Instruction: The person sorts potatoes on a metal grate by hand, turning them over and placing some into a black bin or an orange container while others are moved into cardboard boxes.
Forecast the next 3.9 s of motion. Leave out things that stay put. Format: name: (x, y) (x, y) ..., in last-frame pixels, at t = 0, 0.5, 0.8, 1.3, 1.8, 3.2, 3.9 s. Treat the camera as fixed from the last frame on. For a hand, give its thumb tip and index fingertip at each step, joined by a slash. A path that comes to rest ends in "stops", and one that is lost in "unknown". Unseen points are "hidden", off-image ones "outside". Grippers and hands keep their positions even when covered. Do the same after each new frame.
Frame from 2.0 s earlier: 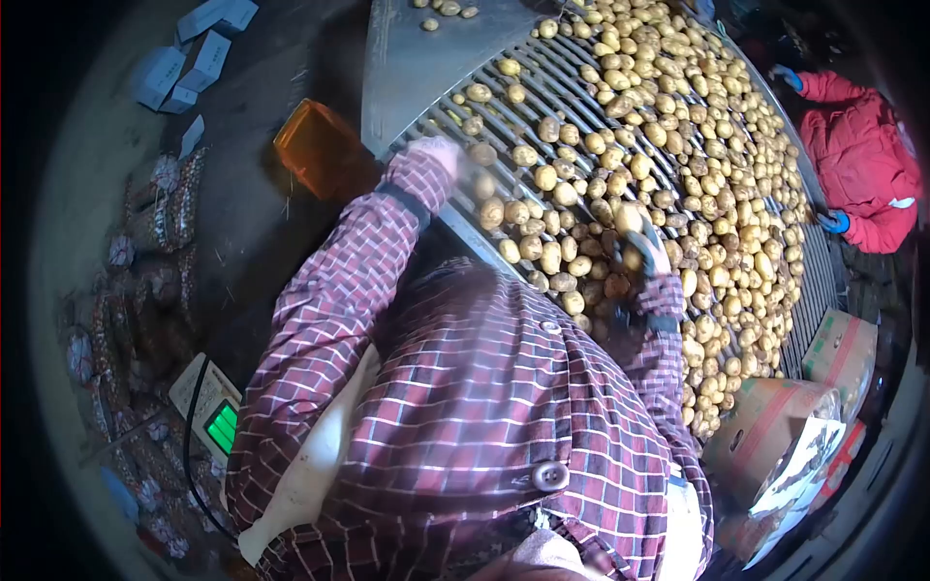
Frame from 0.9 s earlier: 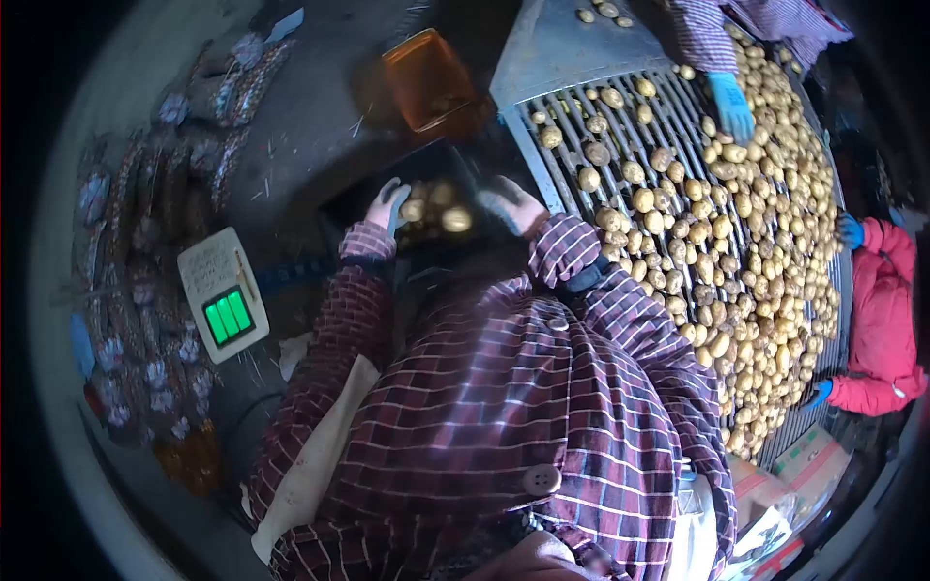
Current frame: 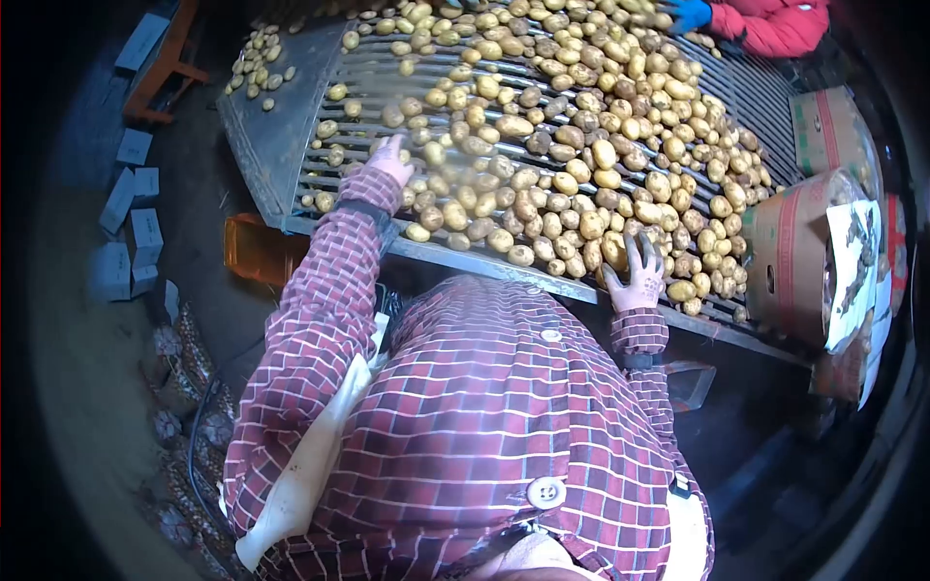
handful of brownish potatoes: hidden hidden hidden (658, 268) (672, 294) hidden hidden
left hand: (410, 165)/(404, 135) (522, 230)/(537, 200) (486, 185)/(476, 172) (529, 192)/(532, 162) (640, 269)/(649, 247) (544, 170)/(554, 166) (647, 240)/(655, 200)
right hand: (609, 270)/(629, 233) (574, 235)/(588, 193) (625, 199)/(643, 169) (655, 276)/(653, 251) (690, 308)/(679, 274) (609, 94)/(620, 83) (693, 250)/(676, 222)

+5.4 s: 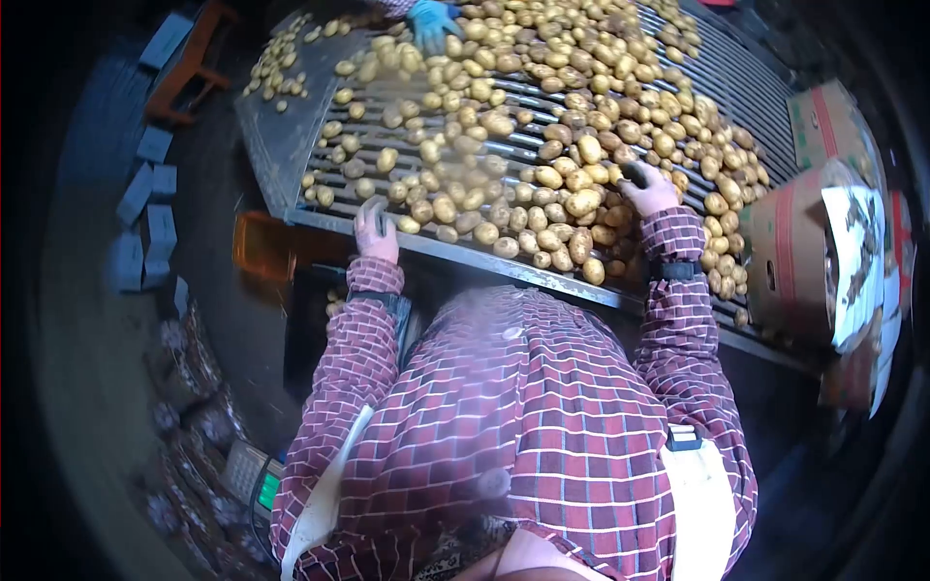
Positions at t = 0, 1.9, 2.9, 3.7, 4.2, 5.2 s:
left hand: (389, 218)/(383, 202) (389, 202)/(381, 190) (358, 240)/(350, 218) (369, 207)/(363, 176) (324, 201)/(311, 182) (403, 178)/(395, 163)
right hand: (618, 184)/(623, 164) (477, 134)/(465, 134) (519, 206)/(521, 192) (469, 160)/(466, 134) (463, 144)/(477, 125) (578, 264)/(574, 262)

